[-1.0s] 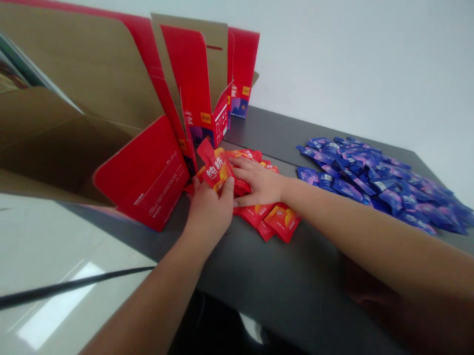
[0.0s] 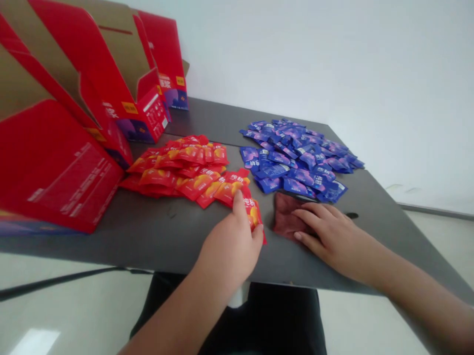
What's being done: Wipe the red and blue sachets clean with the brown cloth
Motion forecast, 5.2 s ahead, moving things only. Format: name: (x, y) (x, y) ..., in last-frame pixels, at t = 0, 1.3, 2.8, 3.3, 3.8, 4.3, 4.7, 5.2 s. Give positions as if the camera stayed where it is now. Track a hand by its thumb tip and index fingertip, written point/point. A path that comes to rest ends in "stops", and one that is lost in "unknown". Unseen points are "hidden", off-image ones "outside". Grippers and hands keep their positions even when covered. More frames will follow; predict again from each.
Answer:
red sachet: (252, 213) (257, 208) (260, 204) (265, 214) (260, 238) (262, 217) (265, 233) (199, 201)
brown cloth: (293, 217) (285, 250) hidden (289, 266) (289, 247) (291, 270) (284, 230) (292, 210)
left hand: (257, 224)/(240, 194) (265, 252)/(254, 198) (258, 227)/(263, 208) (274, 277)/(261, 206) (270, 262)/(253, 199) (265, 259)/(255, 204) (286, 282)/(272, 227) (192, 204)/(190, 200)
right hand: (301, 233)/(297, 219) (275, 244)/(252, 252) unknown

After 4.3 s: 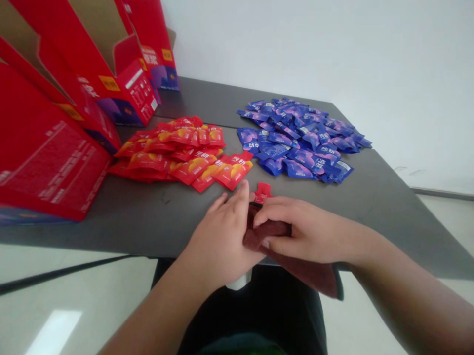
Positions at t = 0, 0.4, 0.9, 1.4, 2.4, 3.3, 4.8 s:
red sachet: (261, 200) (265, 216) (190, 184) hidden hidden hidden hidden
brown cloth: (293, 251) (285, 212) (294, 190) (298, 202) (370, 243) (320, 235) (343, 264)
blue sachet: hidden hidden hidden hidden (304, 214) (292, 224) (291, 220)
left hand: (265, 243)/(254, 186) (288, 264)/(272, 209) (182, 186)/(181, 183) (178, 158)/(158, 136) (324, 245)/(303, 199) (300, 246)/(297, 203) (300, 259)/(288, 197)
right hand: (269, 241)/(259, 237) (273, 187)/(271, 182) (290, 164)/(293, 165) (293, 175)/(294, 172) (357, 217)/(348, 203) (301, 210)/(296, 198) (322, 241)/(301, 228)

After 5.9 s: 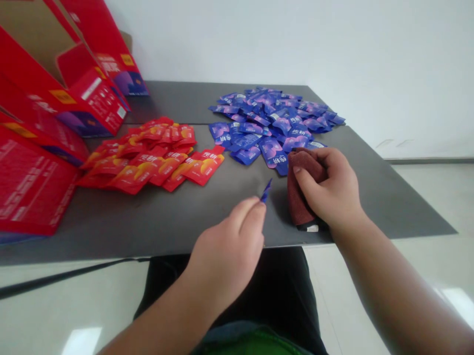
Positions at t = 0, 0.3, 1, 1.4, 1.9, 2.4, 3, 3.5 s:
brown cloth: (302, 192) (299, 198) (280, 219) (279, 209) (286, 237) (283, 204) (284, 215) (290, 246)
blue sachet: (264, 195) (247, 209) (243, 213) (248, 217) (248, 204) (252, 208) (253, 213) (253, 201)
left hand: (252, 224)/(264, 208) (245, 221)/(235, 187) (259, 250)/(245, 181) (256, 250)/(244, 176) (263, 246)/(246, 173) (257, 224)/(246, 176) (259, 234)/(246, 178) (261, 241)/(249, 182)
right hand: (297, 170)/(302, 160) (287, 182)/(292, 157) (258, 193)/(257, 189) (256, 189)/(252, 183) (254, 222)/(240, 216) (264, 184)/(257, 176) (256, 192)/(252, 191) (258, 225)/(244, 219)

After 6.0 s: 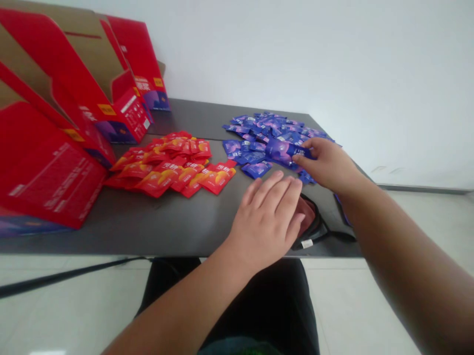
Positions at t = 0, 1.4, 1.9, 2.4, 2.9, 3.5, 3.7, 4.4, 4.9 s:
brown cloth: (305, 219) (256, 209) (269, 221) (263, 218) (257, 238) (259, 213) (263, 203) (255, 228) (265, 217)
blue sachet: (286, 151) (246, 226) (246, 214) (243, 215) (241, 206) (241, 215) (242, 213) (241, 207) (241, 216)
left hand: (300, 216)/(301, 183) (259, 252)/(247, 190) (258, 243)/(238, 186) (256, 228)/(238, 189) (242, 230)/(235, 187) (246, 231)/(232, 186) (246, 231)/(232, 185) (245, 233)/(234, 186) (248, 241)/(235, 192)
right hand: (293, 159)/(297, 156) (258, 218)/(247, 214) (256, 216)/(246, 202) (251, 203)/(245, 200) (244, 233)/(229, 225) (245, 202)/(237, 200) (250, 189)/(244, 187) (241, 222)/(234, 223) (250, 199)/(242, 194)

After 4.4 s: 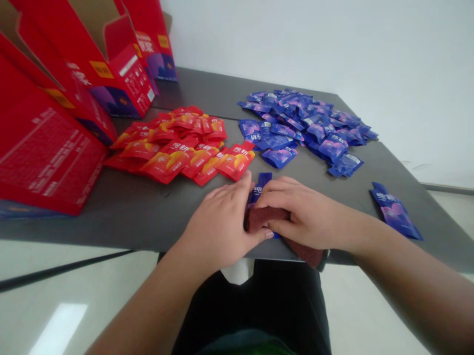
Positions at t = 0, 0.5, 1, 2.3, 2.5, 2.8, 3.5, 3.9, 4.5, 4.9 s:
brown cloth: (285, 230) (294, 215) (291, 233) (290, 211) (289, 212) (288, 214) (300, 194) (309, 189) (289, 235) (289, 218)
blue sachet: (261, 200) (261, 212) (261, 204) (263, 210) (262, 212) (262, 212) (270, 205) (260, 210) (261, 210) (261, 216)
left hand: (266, 231)/(255, 175) (269, 241)/(256, 183) (270, 239)/(253, 178) (273, 242)/(254, 179) (286, 292)/(280, 205) unknown
right hand: (265, 221)/(256, 222) (275, 193)/(265, 186) (267, 221)/(256, 222) (268, 196)/(263, 190) (268, 191)/(263, 186) (270, 192)/(266, 186) (286, 169)/(285, 162) (302, 159)/(302, 154) (262, 225)/(258, 222) (267, 199)/(261, 193)

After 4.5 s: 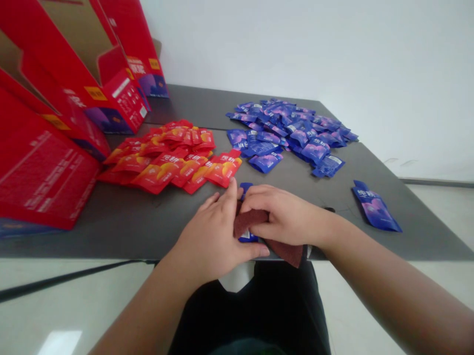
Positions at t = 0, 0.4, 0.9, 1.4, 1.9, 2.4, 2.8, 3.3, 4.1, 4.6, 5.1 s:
brown cloth: (273, 235) (275, 219) (268, 250) (270, 210) (267, 253) (271, 219) (276, 255) (270, 230) (269, 238) (274, 209) (278, 248)
blue sachet: (247, 213) (247, 219) (242, 206) (244, 218) (243, 210) (243, 222) (244, 212) (244, 222) (244, 209) (246, 218) (242, 210)
left hand: (261, 246)/(240, 176) (244, 224)/(238, 187) (242, 236)/(234, 190) (247, 237)/(232, 190) (251, 247)/(235, 189) (251, 246)/(234, 188) (251, 245)/(237, 190) (250, 243)/(233, 188) (249, 240)/(238, 189) (251, 240)/(237, 194) (252, 246)/(237, 192)
right hand: (248, 227)/(244, 225) (253, 203)/(248, 197) (249, 236)/(237, 230) (255, 193)/(247, 186) (244, 245)/(239, 242) (250, 199)/(249, 195) (249, 236)/(244, 229) (245, 213)/(247, 211) (244, 234)/(241, 228) (253, 191)/(256, 189) (250, 239)/(242, 236)

